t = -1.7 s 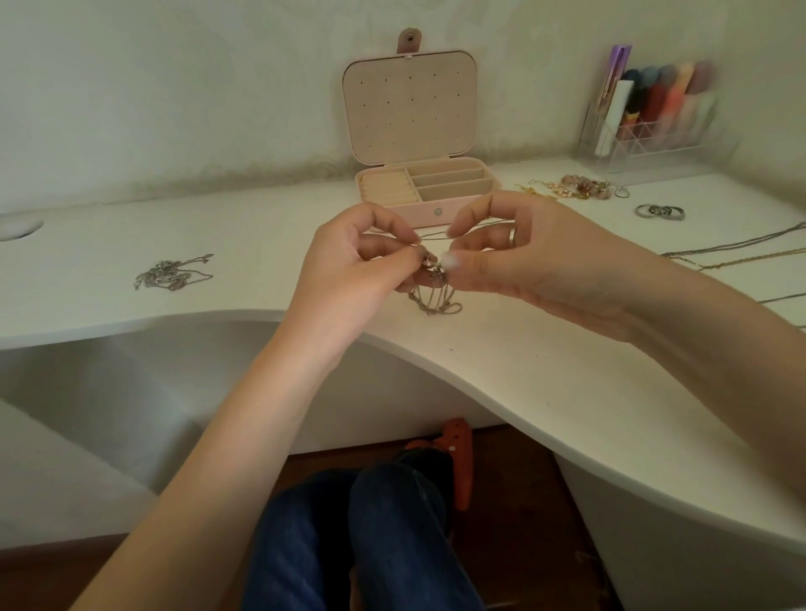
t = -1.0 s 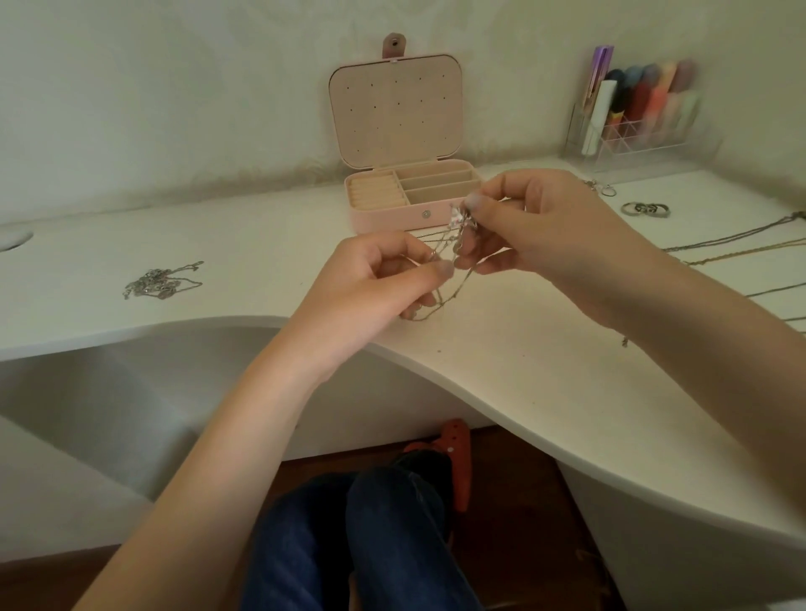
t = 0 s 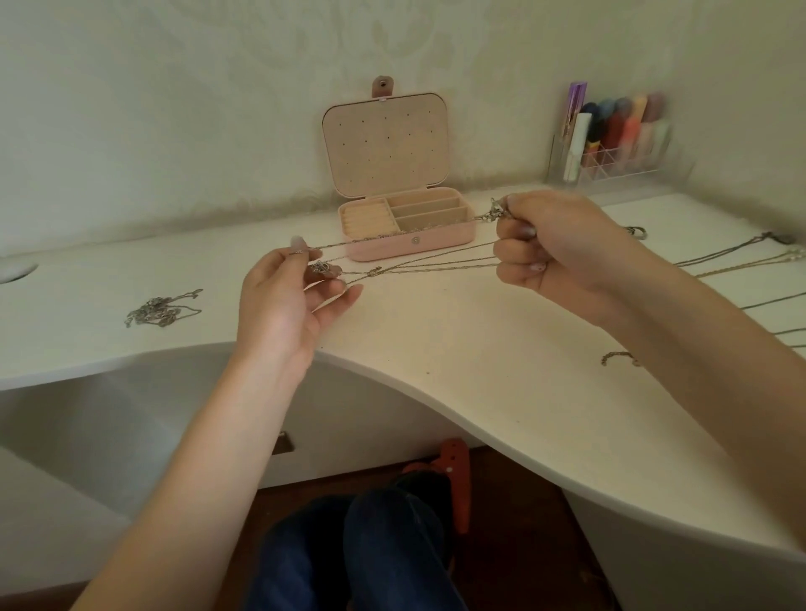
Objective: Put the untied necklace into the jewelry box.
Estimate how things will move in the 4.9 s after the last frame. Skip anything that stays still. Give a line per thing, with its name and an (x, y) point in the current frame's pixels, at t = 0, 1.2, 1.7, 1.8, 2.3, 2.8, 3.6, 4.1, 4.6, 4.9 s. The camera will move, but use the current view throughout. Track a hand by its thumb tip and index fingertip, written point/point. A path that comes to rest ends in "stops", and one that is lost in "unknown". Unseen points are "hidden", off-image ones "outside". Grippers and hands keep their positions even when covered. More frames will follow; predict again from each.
tangled silver pendant necklace: (409, 252) (387, 265) (408, 267) (411, 270) (430, 274) (434, 286) (406, 288) (407, 323) stops
left hand: (303, 236)/(318, 254) (290, 244)/(282, 286) (328, 248)/(327, 279) (335, 246)/(338, 282) (379, 244)/(410, 310) (412, 233)/(431, 320) (411, 220)/(460, 318) (382, 249)/(413, 303) (404, 282)/(405, 289) (402, 276)/(396, 293)
right hand: (506, 217)/(514, 215) (478, 224)/(468, 232) (496, 223)/(491, 227) (500, 227)/(493, 231) (506, 228)/(500, 230) (489, 266)/(493, 262) (401, 283)/(396, 281) (413, 286)/(427, 279) (418, 281)/(423, 280) (423, 273)/(420, 275)

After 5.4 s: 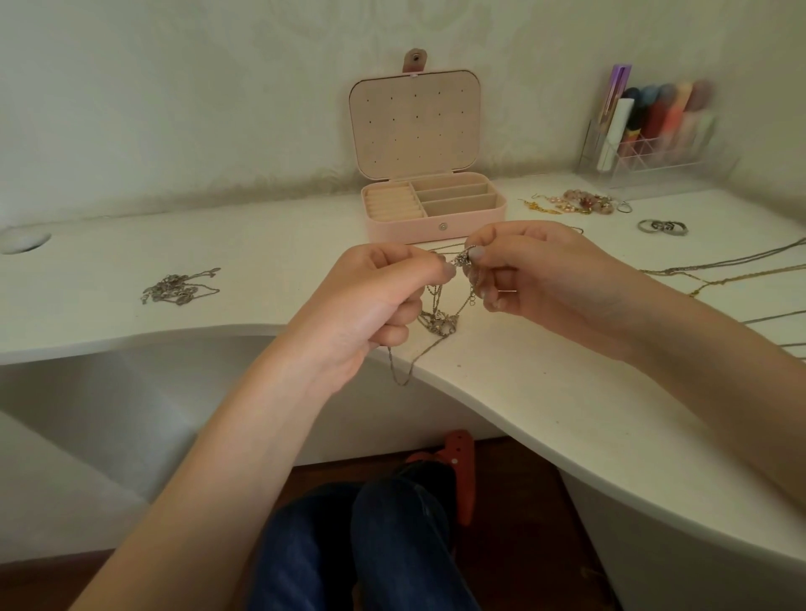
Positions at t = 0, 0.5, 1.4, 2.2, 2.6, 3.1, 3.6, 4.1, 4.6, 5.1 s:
tangled silver pendant necklace: (440, 309) (444, 311) (448, 313) (454, 312) (455, 314) (457, 313) stops
left hand: (448, 275)/(434, 283) (449, 285)/(432, 292) (455, 263)/(446, 275) (455, 264)/(456, 270) (458, 262)/(456, 272) (461, 278)/(459, 285) (454, 277)/(454, 270) (477, 241)/(481, 254) (472, 246)/(473, 259) (474, 235)/(472, 252)
right hand: (460, 259)/(462, 265) (481, 237)/(492, 243) (447, 252)/(457, 274) (473, 252)/(452, 240) (459, 257)/(459, 259) (477, 227)/(464, 242) (482, 231)/(449, 239) (473, 225)/(450, 247) (476, 230)/(467, 248) (489, 214)/(524, 263)

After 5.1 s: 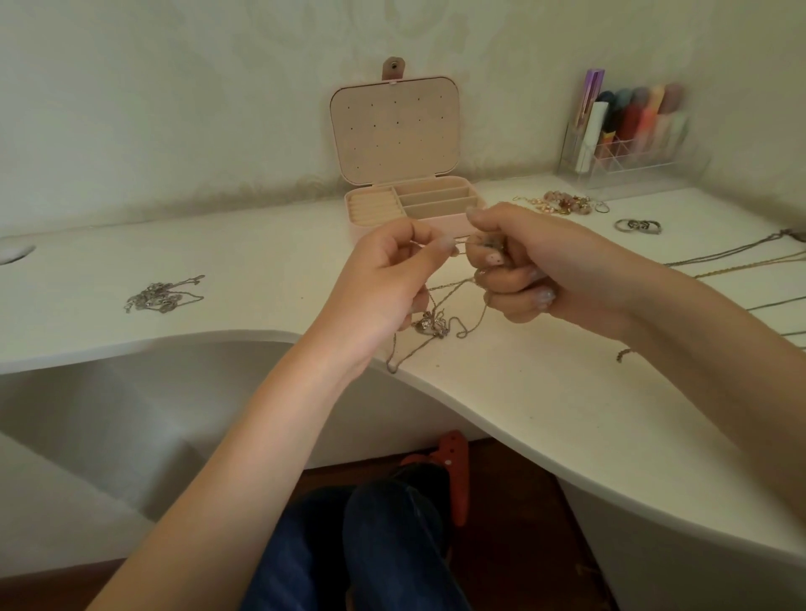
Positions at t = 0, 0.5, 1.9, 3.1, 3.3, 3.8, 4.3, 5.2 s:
tangled silver pendant necklace: (437, 311) (449, 298) (479, 289) (464, 299) (458, 286) (448, 283) (430, 278) (449, 278)
left hand: (448, 238)/(447, 255) (406, 226)/(405, 240) (480, 260)/(487, 284) (413, 288)/(381, 260) (403, 270)/(390, 257) (413, 237)/(377, 233) (393, 241)/(373, 252) (435, 228)/(441, 299)
right hand: (461, 217)/(495, 264) (478, 203)/(458, 236) (526, 140)/(472, 122) (527, 151)/(476, 129) (517, 162)/(463, 134) (515, 161)/(473, 137) (516, 155)/(481, 157) (482, 201)/(475, 210)

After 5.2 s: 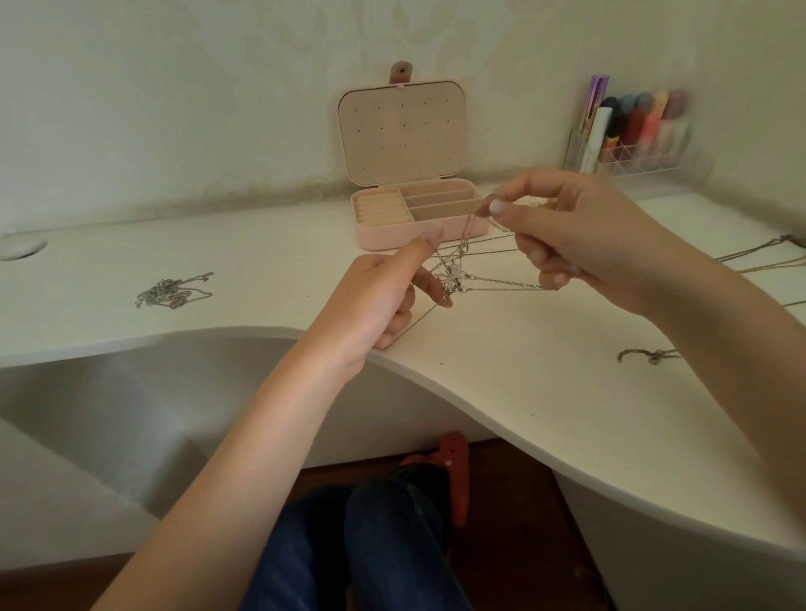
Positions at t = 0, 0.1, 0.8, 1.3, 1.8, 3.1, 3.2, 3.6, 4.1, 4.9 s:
tangled silver pendant necklace: (453, 277) (452, 274) (445, 285) (467, 319) (458, 290) (461, 276) (448, 268) (431, 276) (451, 288) (452, 278)
left hand: (441, 228)/(446, 298) (435, 226)/(440, 301) (442, 235)/(436, 308) (481, 248)/(450, 316) (446, 285)/(446, 286) (426, 273)/(428, 280) (413, 256)/(418, 259) (428, 248)/(425, 250) (450, 260)/(455, 230) (424, 267)/(435, 289)
right hand: (487, 203)/(480, 211) (479, 215)/(487, 212) (456, 285)/(453, 281) (454, 288)/(445, 287) (482, 213)/(464, 239) (530, 155)/(494, 145) (522, 171)/(491, 162) (467, 217)/(462, 232) (446, 250)/(449, 259) (468, 220)/(467, 236)

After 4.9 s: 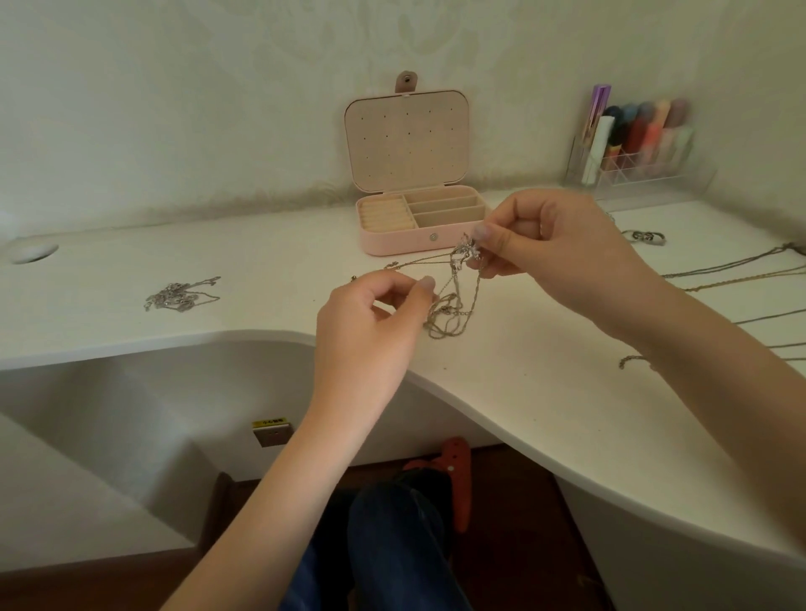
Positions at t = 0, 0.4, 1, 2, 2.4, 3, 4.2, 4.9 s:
tangled silver pendant necklace: (456, 283) (460, 279) (461, 280) (458, 259) (446, 246) (449, 254) (442, 264) (390, 271)
left hand: (428, 273)/(439, 294) (461, 262)/(458, 265) (461, 294)/(459, 301) (396, 271)/(395, 278) (335, 270)/(341, 265) (354, 243)/(360, 272) (327, 215)/(386, 291) (257, 186)/(305, 261)
right hand: (472, 228)/(471, 243) (464, 229)/(467, 240) (461, 237)/(470, 249) (502, 182)/(496, 208) (567, 143)/(544, 173) (561, 175)/(552, 195) (553, 152)/(529, 175) (493, 242)/(470, 247)

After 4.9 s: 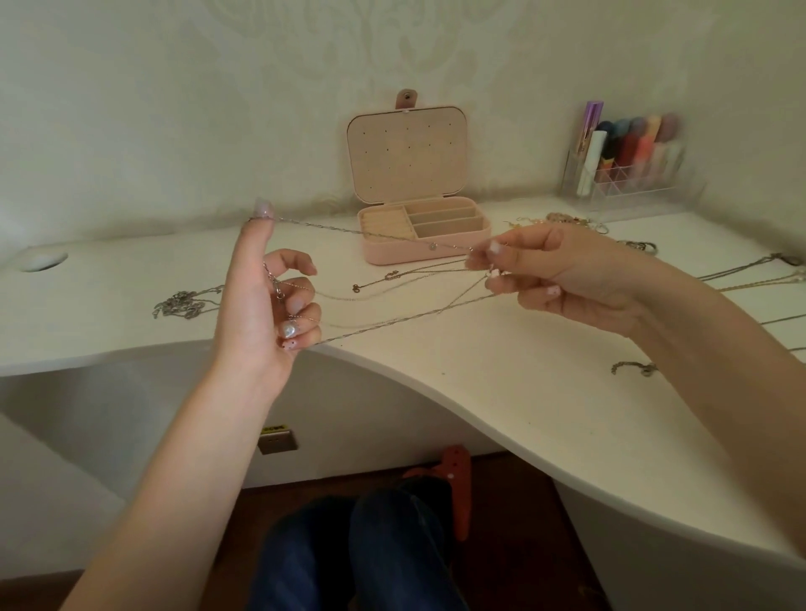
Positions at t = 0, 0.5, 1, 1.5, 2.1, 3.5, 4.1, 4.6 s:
tangled silver pendant necklace: (390, 280) (417, 258) (433, 233) (446, 270) (452, 281) (504, 288) (509, 269) (477, 254)
left hand: (265, 200)/(309, 271) (306, 239)/(320, 265) (305, 208)/(336, 285) (345, 265)/(341, 315) (371, 318)/(326, 349) (509, 286)/(521, 290) (478, 277)/(477, 286) (358, 264)/(363, 265)
right hand: (489, 253)/(467, 257) (534, 192)/(513, 196) (561, 167)/(542, 174) (543, 262)/(530, 236) (549, 264)/(552, 229) (527, 251)/(537, 230) (550, 237)/(562, 216) (607, 206)/(628, 199)

